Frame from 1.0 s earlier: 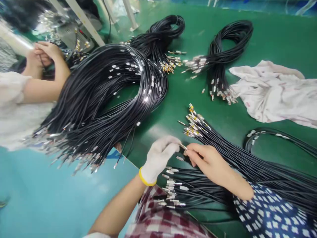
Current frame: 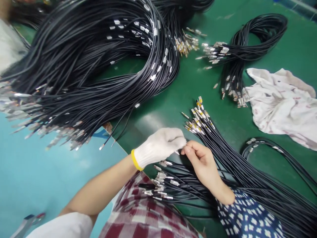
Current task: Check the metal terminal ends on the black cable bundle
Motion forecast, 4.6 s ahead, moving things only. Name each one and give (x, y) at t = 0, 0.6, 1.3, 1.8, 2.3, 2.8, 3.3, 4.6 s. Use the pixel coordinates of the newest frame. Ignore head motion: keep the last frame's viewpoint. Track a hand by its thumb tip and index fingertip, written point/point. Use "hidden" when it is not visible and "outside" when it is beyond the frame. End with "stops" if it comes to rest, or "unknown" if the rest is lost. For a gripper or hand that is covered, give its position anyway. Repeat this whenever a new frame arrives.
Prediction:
left hand: (182, 140)/(176, 149) (183, 140)/(181, 149) (184, 141)/(177, 149) (185, 144)/(177, 152) (188, 144)/(177, 153) (188, 146)/(173, 154) (188, 147)/(174, 155) (175, 139)/(178, 144)
right hand: (183, 144)/(183, 156) (187, 146)/(184, 155) (185, 148)/(183, 158) (185, 149)/(182, 158) (186, 148)/(183, 159) (184, 149)/(183, 160) (184, 149)/(182, 159) (188, 159)/(184, 158)

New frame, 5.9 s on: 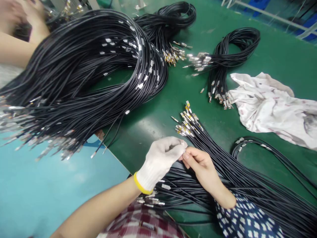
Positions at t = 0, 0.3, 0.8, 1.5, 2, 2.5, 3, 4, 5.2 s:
black cable with metal terminal: (184, 151) (183, 152) (185, 152) (186, 153) (184, 153) (183, 149) (190, 145) (196, 147) hidden
left hand: (184, 145)/(184, 150) (184, 145)/(185, 151) (184, 145)/(186, 151) (187, 142)/(188, 145) (186, 143)/(181, 154) (179, 138)/(183, 148) (153, 128)/(159, 131) (171, 154)/(173, 157) (168, 145)/(169, 152)
right hand: (183, 151)/(185, 166) (182, 152)/(180, 164) (183, 151)/(181, 163) (186, 151)/(183, 163) (184, 151)/(181, 163) (186, 153)/(181, 164) (189, 150)/(183, 145) (198, 149)/(199, 151) (177, 149)/(174, 157)

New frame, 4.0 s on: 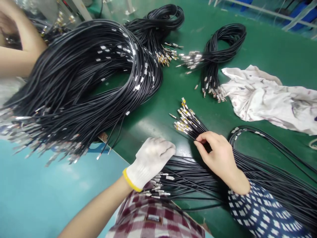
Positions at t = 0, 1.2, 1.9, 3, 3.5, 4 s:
black cable with metal terminal: hidden (174, 143) (175, 143) (176, 146) (175, 145) (191, 135)
left hand: (172, 148)/(174, 151) (168, 139)/(170, 146) (176, 135)/(175, 141) (177, 138)/(177, 144) (175, 134)/(176, 142) (175, 149)/(174, 155)
right hand: (196, 140)/(197, 142) (177, 142)/(175, 150) (176, 144)/(176, 153) (175, 146)/(177, 156) (176, 146)/(171, 153) (192, 137)/(193, 137)

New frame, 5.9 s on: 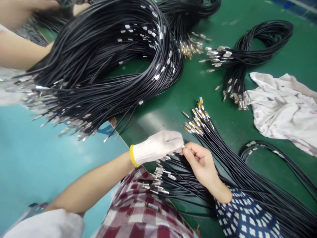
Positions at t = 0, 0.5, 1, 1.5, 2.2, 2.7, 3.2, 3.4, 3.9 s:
black cable with metal terminal: (183, 147) (189, 145) (190, 147) (188, 147) (185, 150) (180, 147) (176, 149) stops
left hand: (184, 143)/(176, 151) (191, 139)/(183, 149) (194, 141)/(181, 149) (192, 143)/(178, 151) (190, 144)/(178, 153) (199, 119)/(202, 125) (203, 111)/(214, 131) (204, 113)/(215, 133) (204, 112)/(213, 135)
right hand: (182, 146)/(183, 159) (189, 146)/(187, 155) (189, 147)/(189, 159) (187, 148)/(186, 157) (185, 149)/(184, 160) (181, 148)/(179, 157) (177, 150)/(177, 160) stops

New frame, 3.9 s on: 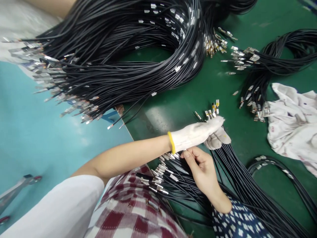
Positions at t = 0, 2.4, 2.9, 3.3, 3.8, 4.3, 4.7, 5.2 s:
left hand: (223, 117)/(228, 143) (214, 136)/(212, 134) unknown

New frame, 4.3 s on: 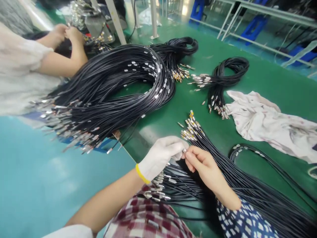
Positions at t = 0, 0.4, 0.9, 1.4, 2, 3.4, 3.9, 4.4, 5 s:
black cable with metal terminal: (185, 151) (188, 152) (187, 152) (188, 152) (187, 150) (185, 150) (185, 150) (174, 177) (176, 194)
left hand: (185, 144)/(187, 147) (187, 145)/(191, 146) (186, 148)/(189, 149) (187, 148)/(190, 149) (186, 144)/(187, 147) (194, 146)/(196, 155) (193, 147)/(195, 154) (170, 173)/(170, 181) (176, 191)/(168, 200)
right hand: (185, 151)/(185, 162) (187, 153)/(185, 162) (187, 152)/(183, 161) (188, 152)/(184, 161) (187, 151)/(182, 157) (185, 149)/(182, 159) (185, 148)/(182, 158) (175, 177)/(173, 191) (176, 195)/(180, 208)

